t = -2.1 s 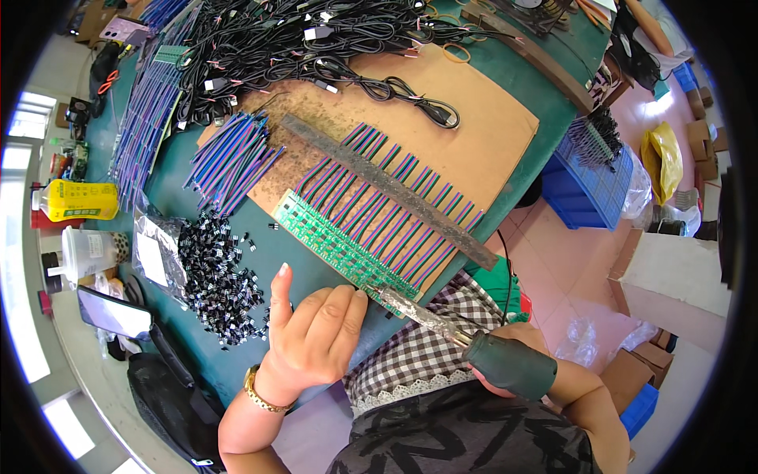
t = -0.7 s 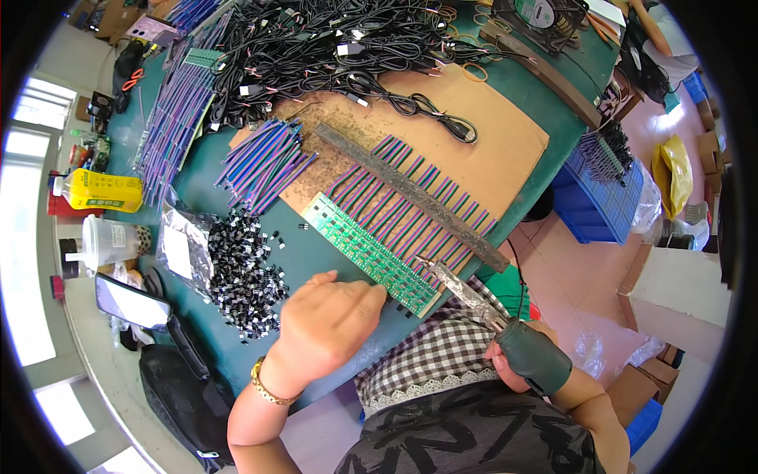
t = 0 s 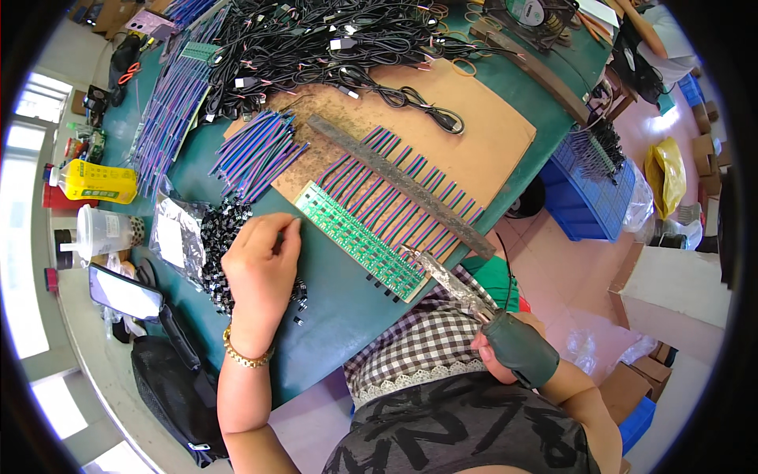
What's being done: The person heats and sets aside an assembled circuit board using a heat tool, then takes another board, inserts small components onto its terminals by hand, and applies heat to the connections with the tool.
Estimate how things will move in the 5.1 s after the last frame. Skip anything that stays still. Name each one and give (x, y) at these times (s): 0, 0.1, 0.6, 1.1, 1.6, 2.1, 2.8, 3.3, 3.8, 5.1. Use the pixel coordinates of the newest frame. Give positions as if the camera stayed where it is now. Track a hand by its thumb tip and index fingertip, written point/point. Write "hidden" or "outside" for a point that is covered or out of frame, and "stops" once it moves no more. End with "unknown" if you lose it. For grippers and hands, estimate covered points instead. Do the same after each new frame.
dark green soldering gun: (502, 332) (503, 331) (496, 335) (491, 320) (479, 333) (479, 338) (497, 338) (504, 321) (496, 319) (466, 325)
left hand: (291, 225)/(288, 218) (297, 236)/(296, 231) (358, 275)/(365, 268) (357, 281)/(362, 271) (354, 284)/(359, 271) (354, 286)/(360, 270) (354, 288)/(359, 271) (270, 232)/(270, 218) (297, 246)/(297, 237) (345, 274)/(353, 261)
right hand: (475, 357)/(480, 344) (474, 358)/(477, 345) (473, 356)/(473, 346) (463, 359)/(461, 343) (461, 367)/(452, 342) (462, 369)/(458, 352) (468, 367)/(467, 349) (473, 351)/(470, 343) (467, 346)/(469, 336) (458, 343)/(458, 344)

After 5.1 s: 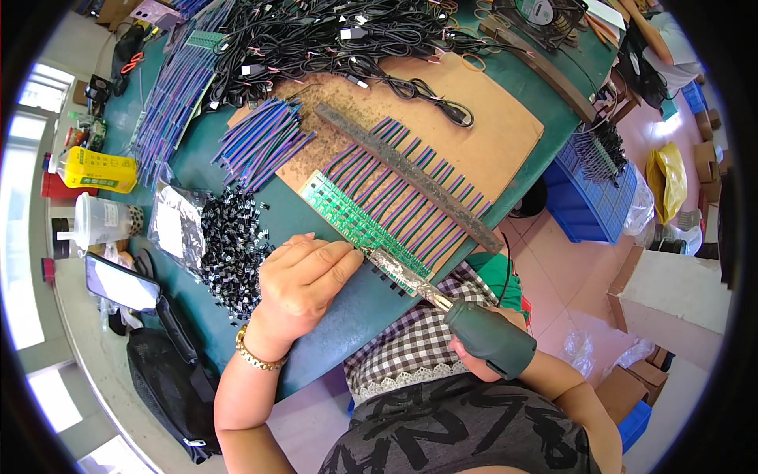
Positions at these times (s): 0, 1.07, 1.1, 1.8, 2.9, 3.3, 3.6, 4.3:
dark green soldering gun: (467, 321) (468, 319) (469, 320) (480, 327) (461, 325) (462, 327) (468, 328) (491, 318)
right hand: (459, 339)/(460, 340) (460, 346)/(457, 336) (459, 351)/(453, 333) (465, 343)/(466, 346) (452, 355)/(453, 332) (454, 351)/(455, 332) (462, 349)/(459, 341) (468, 339)/(469, 340)

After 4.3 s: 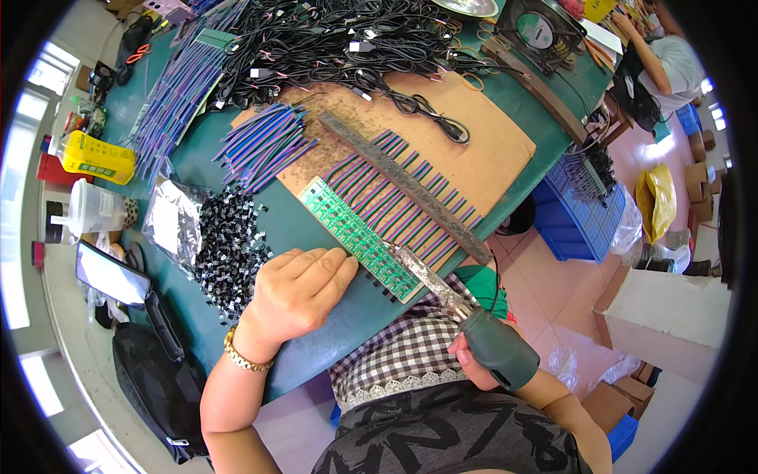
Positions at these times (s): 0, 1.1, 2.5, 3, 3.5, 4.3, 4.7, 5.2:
dark green soldering gun: (480, 328) (463, 326) (466, 330) (473, 330) (570, 270) (537, 34) (568, 25) (586, 95)
left hand: (342, 274)/(350, 261) (344, 274)/(352, 261) (337, 279)/(350, 259) (341, 274)/(351, 260) (340, 277)/(352, 258) (334, 271)/(341, 259) (263, 217)/(263, 200) (258, 221)/(255, 218)
right hand: (457, 348)/(458, 349) (447, 363)/(435, 339) (448, 368)/(437, 345) (454, 352)/(458, 351) (523, 294)/(527, 273) (514, 49)/(518, 49) (545, 52)/(546, 42) (592, 147)/(566, 129)

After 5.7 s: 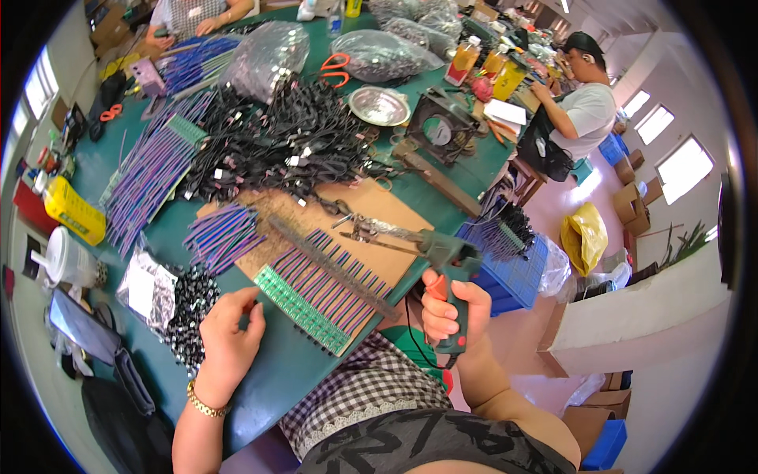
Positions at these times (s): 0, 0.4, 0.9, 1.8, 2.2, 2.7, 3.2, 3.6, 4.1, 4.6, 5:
dark green soldering gun: (443, 251) (424, 312) (395, 355) (388, 376) (396, 378) (401, 366) (404, 351) (396, 354) (389, 350) stops
pile of small black components: (189, 314) (189, 314) (189, 314) (189, 314) (189, 314) (189, 314) (189, 314) (189, 314) (189, 318) (203, 296) (197, 311)
left hand: (256, 306)/(253, 295) (287, 323)/(287, 316) (285, 331)/(290, 323) (284, 334)/(291, 324) (287, 334)/(291, 323) (286, 331)/(291, 321) (213, 292)/(212, 288) (210, 300)/(209, 290) (263, 334)/(237, 293) (199, 286)/(193, 268) (227, 283)/(225, 270)
right hand: (460, 282)/(433, 282) (411, 354)/(406, 331) (387, 383)/(383, 375) (385, 401)/(378, 385) (390, 396)/(388, 393) (391, 391)/(388, 384) (391, 381)/(385, 360) (382, 391)/(379, 378) (382, 384)/(377, 372) (386, 378)/(376, 364) (379, 377)/(373, 367)

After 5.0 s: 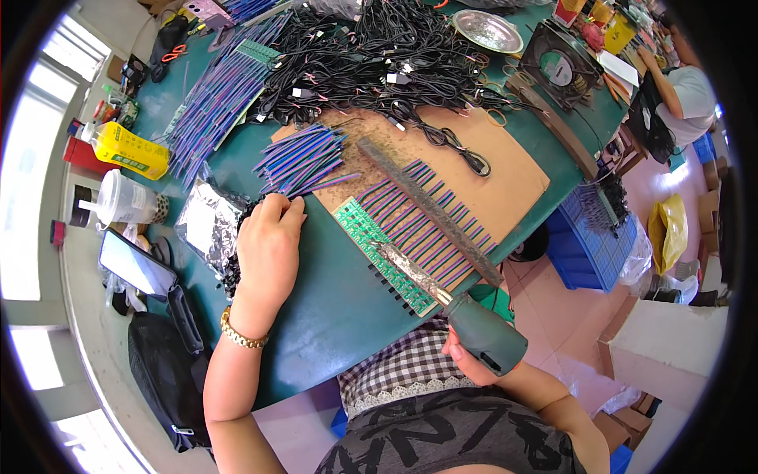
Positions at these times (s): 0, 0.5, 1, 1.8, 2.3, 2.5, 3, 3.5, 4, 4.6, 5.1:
dark green soldering gun: (465, 314) (474, 308) (478, 305) (478, 311) (461, 330) (457, 331) (449, 338) (456, 343) (465, 329) (467, 321) (475, 308)
left hand: (299, 218)/(298, 204) (331, 241)/(332, 236) (364, 267)/(367, 256) (359, 273)/(365, 259) (354, 273)/(364, 261) (354, 273)/(364, 262) (352, 275)/(362, 261) (353, 272)/(364, 261) (351, 269)/(360, 261) (281, 229)/(282, 222) (343, 245)/(340, 234)
right hand: (453, 345)/(450, 332) (456, 340)/(451, 321) (455, 342)/(454, 332) (456, 343)/(453, 325) (451, 351)/(450, 350) (445, 365)/(443, 342) (446, 360)/(442, 352) (445, 364)/(443, 354) (454, 353)/(453, 351) (456, 344)/(455, 344) (457, 338)/(458, 330)

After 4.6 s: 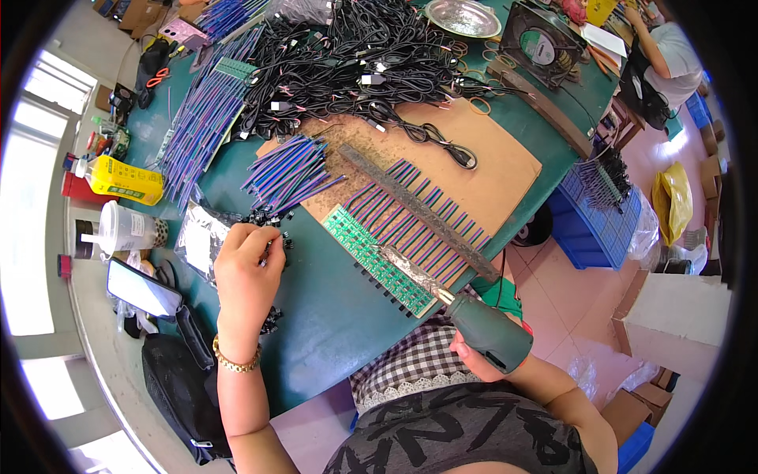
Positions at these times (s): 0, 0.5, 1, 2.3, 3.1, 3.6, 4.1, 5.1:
dark green soldering gun: (469, 316) (476, 303) (478, 302) (468, 310) (458, 318) (457, 323) (470, 314) (458, 305)
left hand: (275, 243)/(275, 236) (336, 253)/(333, 242) (353, 258)/(349, 250) (343, 272)/(350, 260) (343, 267)/(351, 260) (344, 269)/(353, 260) (345, 267)/(351, 260) (324, 245)/(328, 242)
right hand: (459, 340)/(459, 340) (461, 334)/(460, 326) (463, 333)/(462, 327) (456, 336)/(455, 334) (449, 353)/(445, 338) (449, 357)/(447, 335) (457, 340)/(459, 336) (452, 337)/(447, 322)

